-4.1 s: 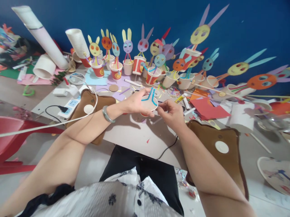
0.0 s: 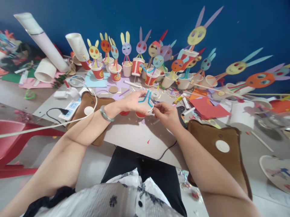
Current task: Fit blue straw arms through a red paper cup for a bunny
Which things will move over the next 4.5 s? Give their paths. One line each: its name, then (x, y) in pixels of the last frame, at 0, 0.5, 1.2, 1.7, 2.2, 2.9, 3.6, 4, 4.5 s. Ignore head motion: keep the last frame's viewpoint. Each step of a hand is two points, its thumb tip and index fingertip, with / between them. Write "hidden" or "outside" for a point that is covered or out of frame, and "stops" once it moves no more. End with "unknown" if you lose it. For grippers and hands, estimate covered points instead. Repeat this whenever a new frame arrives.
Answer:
red paper cup with blue straws: (143, 108) (151, 101) (151, 103) (145, 108) (144, 111) (141, 112) stops
left hand: (149, 115)/(152, 98) (142, 97)/(143, 95) (144, 94)/(140, 95) (150, 98)/(148, 93) (150, 95)/(143, 99) (148, 95)/(144, 100) (152, 98)/(149, 98) (153, 102)/(153, 98) (152, 103)/(154, 98)
right hand: (150, 108)/(153, 109) (159, 101)/(161, 102) (159, 101)/(163, 103) (153, 107)/(155, 106) (150, 107)/(152, 108) (150, 110)/(151, 111) (150, 112)/(152, 112) (152, 107)/(155, 106) (153, 103)/(154, 105)

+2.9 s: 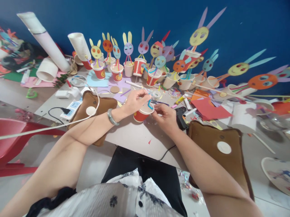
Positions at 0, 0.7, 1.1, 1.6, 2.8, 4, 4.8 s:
red paper cup with blue straws: (143, 112) (143, 112) (144, 114) (144, 113) (144, 114) (143, 112) (153, 102)
left hand: (150, 95)/(146, 100) (154, 99)/(151, 98) (154, 102)/(155, 99) (154, 103)/(156, 98) (157, 104)/(155, 102) (153, 112)/(152, 98) (148, 88)/(144, 91)
right hand: (151, 110)/(153, 112) (152, 113)/(154, 112) (154, 107)/(156, 106) (155, 103)/(156, 105) (154, 102)/(156, 106) (151, 109)/(153, 111) (163, 100)/(165, 102)

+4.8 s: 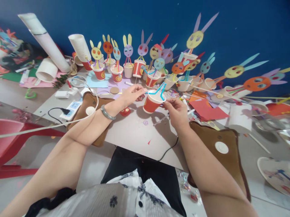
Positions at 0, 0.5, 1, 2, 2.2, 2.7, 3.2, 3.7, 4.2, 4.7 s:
red paper cup with blue straws: (152, 102) (154, 104) (145, 112) (148, 125) (147, 126) (141, 104) (140, 99) (142, 98) (148, 118) (146, 118)
yellow glue tube: (179, 100) (179, 100) (179, 100) (179, 100) (179, 100) (179, 100) (179, 100) (179, 100) (181, 92) (172, 93)
left hand: (147, 89)/(144, 92) (145, 94)/(145, 94) (154, 98)/(151, 98) (161, 115)/(154, 112) (160, 114)/(152, 112) (146, 85)/(142, 86) (142, 75)/(139, 80) (140, 73)/(139, 79) (156, 100)/(153, 101) (154, 103)/(152, 103)
right hand: (162, 101)/(165, 103) (164, 99)/(165, 102) (154, 106)/(155, 108) (157, 105)/(160, 109) (157, 104)/(159, 110) (182, 89)/(182, 92) (177, 98)/(174, 97) (180, 97)/(191, 89) (176, 93)/(180, 94) (166, 96)/(170, 94)

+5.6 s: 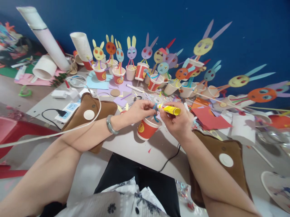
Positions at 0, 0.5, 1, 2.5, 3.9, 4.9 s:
yellow glue tube: (170, 110) (164, 112) (174, 106) (168, 112) (167, 113) (166, 114)

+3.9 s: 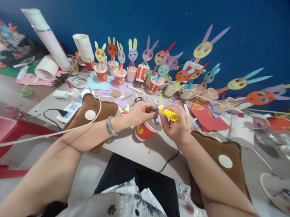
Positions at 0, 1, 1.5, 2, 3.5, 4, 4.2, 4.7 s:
yellow glue tube: (169, 113) (168, 115) (170, 113) (182, 104) (169, 116) (170, 116) (178, 115) (178, 115)
right hand: (159, 112)/(162, 108) (159, 114)/(162, 109) (161, 112)/(164, 107) (172, 103)/(176, 99) (159, 113)/(165, 111) (159, 114)/(165, 112) (163, 112)/(170, 109) (163, 112)/(170, 110)

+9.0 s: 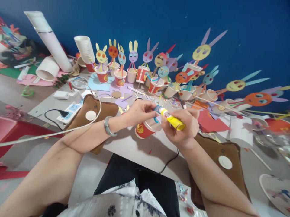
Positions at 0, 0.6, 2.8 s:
red paper cup with blue straws: (147, 128) (147, 128) (143, 107)
yellow glue tube: (173, 121) (173, 115) (168, 113)
left hand: (158, 115)/(156, 114) (159, 115)/(154, 114) (144, 82)/(144, 87)

